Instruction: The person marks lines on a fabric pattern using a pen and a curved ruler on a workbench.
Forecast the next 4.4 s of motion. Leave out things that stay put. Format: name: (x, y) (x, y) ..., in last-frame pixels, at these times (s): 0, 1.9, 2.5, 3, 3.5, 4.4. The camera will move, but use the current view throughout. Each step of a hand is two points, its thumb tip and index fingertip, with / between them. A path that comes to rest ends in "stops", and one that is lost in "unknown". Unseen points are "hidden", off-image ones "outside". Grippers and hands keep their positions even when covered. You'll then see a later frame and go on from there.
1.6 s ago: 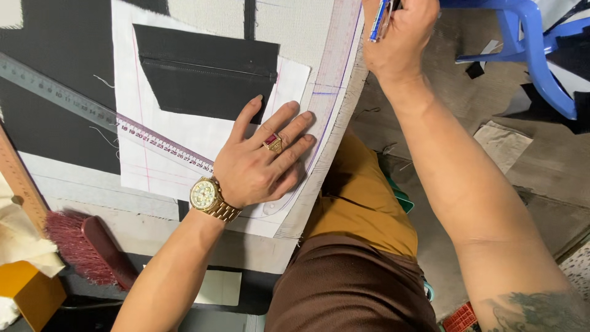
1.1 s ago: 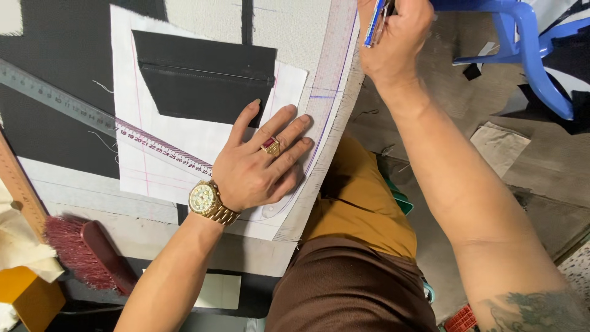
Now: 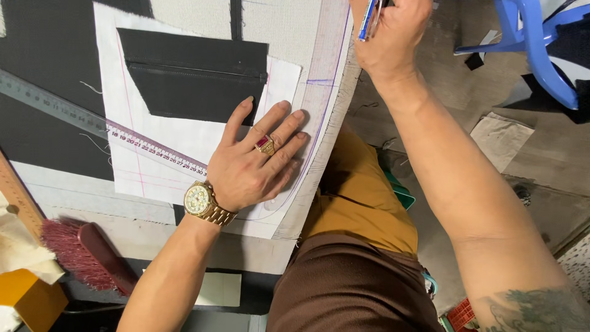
blue and clear ballpoint pen: hidden hidden hidden (374, 15) outside outside
clear curved ruler: (332, 24) (334, 26) (328, 34) (325, 42) (337, 34) (334, 38)
left hand: (301, 157)/(305, 134) (300, 158)/(307, 136) (294, 159)/(303, 134) (295, 156)/(301, 141) (310, 163)/(310, 134) (306, 153)/(323, 107)

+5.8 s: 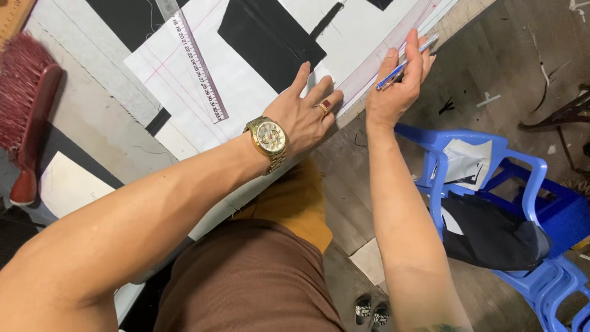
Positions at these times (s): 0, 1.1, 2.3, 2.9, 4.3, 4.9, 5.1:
blue and clear ballpoint pen: (407, 62) (407, 64) (467, 7) (432, 22) (416, 7) stops
clear curved ruler: (369, 73) (370, 70) (383, 60) (382, 67) (379, 61) stops
left hand: (321, 127)/(331, 111) (325, 125)/(338, 105) (330, 135)/(308, 126) (330, 130)/(297, 142) (324, 115)/(292, 133) (328, 128)/(315, 130) (330, 128)/(315, 128)
right hand: (394, 53)/(411, 35) (394, 53)/(412, 34) (440, 21)/(443, 12) (414, 40)/(414, 36) (412, 25)/(413, 23) stops

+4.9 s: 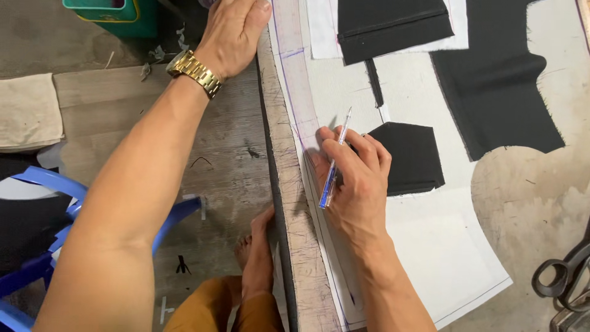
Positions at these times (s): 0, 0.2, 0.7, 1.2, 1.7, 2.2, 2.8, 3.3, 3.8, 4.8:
left hand: (264, 2)/(267, 10) (264, 2)/(270, 7) (266, 4)/(260, 20) (266, 7)/(266, 11) (266, 4)/outside (267, 6)/outside (267, 6)/outside (266, 6)/outside (266, 5)/outside (265, 5)/outside

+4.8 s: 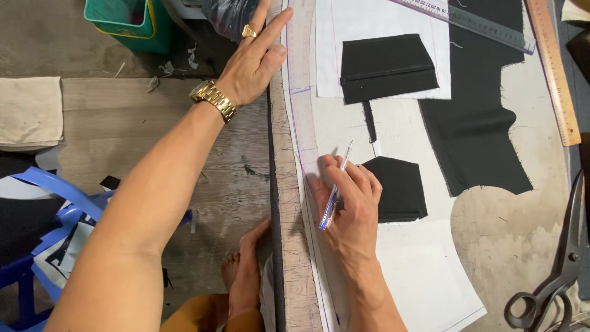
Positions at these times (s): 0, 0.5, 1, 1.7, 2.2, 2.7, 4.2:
blue and clear ballpoint pen: (336, 185) (350, 184) (356, 172) (292, 184) (285, 148) (285, 125) (288, 140)
clear curved ruler: (306, 144) (310, 136) (311, 125) (325, 132) (315, 141) (318, 133) (312, 133)
left hand: (282, 48)/(288, 13) (274, 43)/(275, 2) (264, 31)/(277, 4) (314, 23)/(319, 34) (304, 25)/(307, 78) (315, 41)/(311, 72) (298, 47)/(299, 93)
right hand: (317, 181)/(323, 174) (330, 180)/(340, 165) (336, 169)/(348, 145) (308, 168)/(308, 175) (306, 132)/(304, 143) (300, 114)/(304, 130) (301, 129)/(303, 144)

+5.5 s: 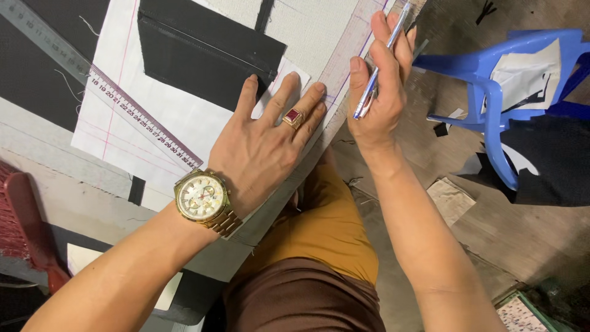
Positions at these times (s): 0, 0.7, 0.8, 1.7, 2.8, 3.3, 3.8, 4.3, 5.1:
blue and clear ballpoint pen: (383, 61) (390, 64) (402, 76) (391, 144) (394, 139) (395, 140) (390, 135) (385, 137) (350, 157)
clear curved ruler: (348, 53) (346, 53) (349, 50) (354, 37) stops
left hand: (298, 142)/(325, 103) (297, 137)/(314, 118) (301, 139)/(314, 122) (306, 136)/(327, 102) (308, 133)/(329, 99) stops
right hand: (359, 65)/(370, 44) (374, 68)/(380, 41) (387, 79)/(391, 50) (378, 135)/(372, 129) (381, 128)/(372, 128) (381, 130)/(375, 127) (377, 123)/(368, 125) (372, 123)/(362, 129) (336, 145)/(340, 137)

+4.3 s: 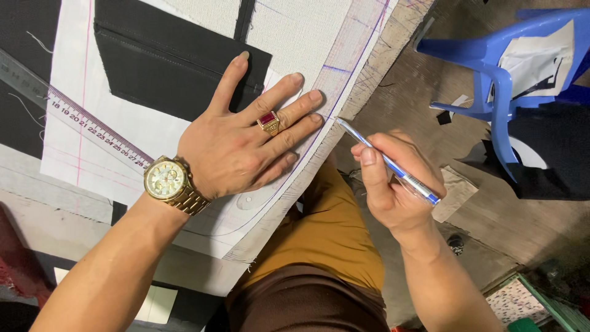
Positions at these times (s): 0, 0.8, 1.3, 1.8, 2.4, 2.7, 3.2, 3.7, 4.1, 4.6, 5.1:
blue and clear ballpoint pen: (387, 160) (347, 185) (372, 164) (376, 180) (372, 162) (372, 179) (370, 169) (366, 167) (365, 163) (339, 179) (362, 217)
clear curved ruler: (349, 43) (349, 43) (348, 42) (347, 44) (347, 46) (346, 46) (346, 47) (344, 46) (343, 46) (346, 46) (329, 81)
left hand: (300, 152)/(323, 114) (301, 151)/(323, 114) (301, 153)/(322, 116) (297, 155)/(319, 117) (296, 154)/(321, 117) (297, 154)/(320, 116) (294, 155)/(320, 117) (295, 154)/(318, 117) (295, 153)/(316, 117) (294, 155)/(316, 119) (278, 182)/(303, 149)
right hand: (372, 147)/(361, 149) (331, 172)/(336, 161) (344, 162)/(347, 155) (360, 165)/(357, 161) (354, 150)/(354, 147) (347, 171)/(347, 163) (355, 154)/(355, 151) (346, 158)/(348, 148) (343, 151)/(341, 150) (320, 172)/(324, 166) (344, 204)/(347, 194)

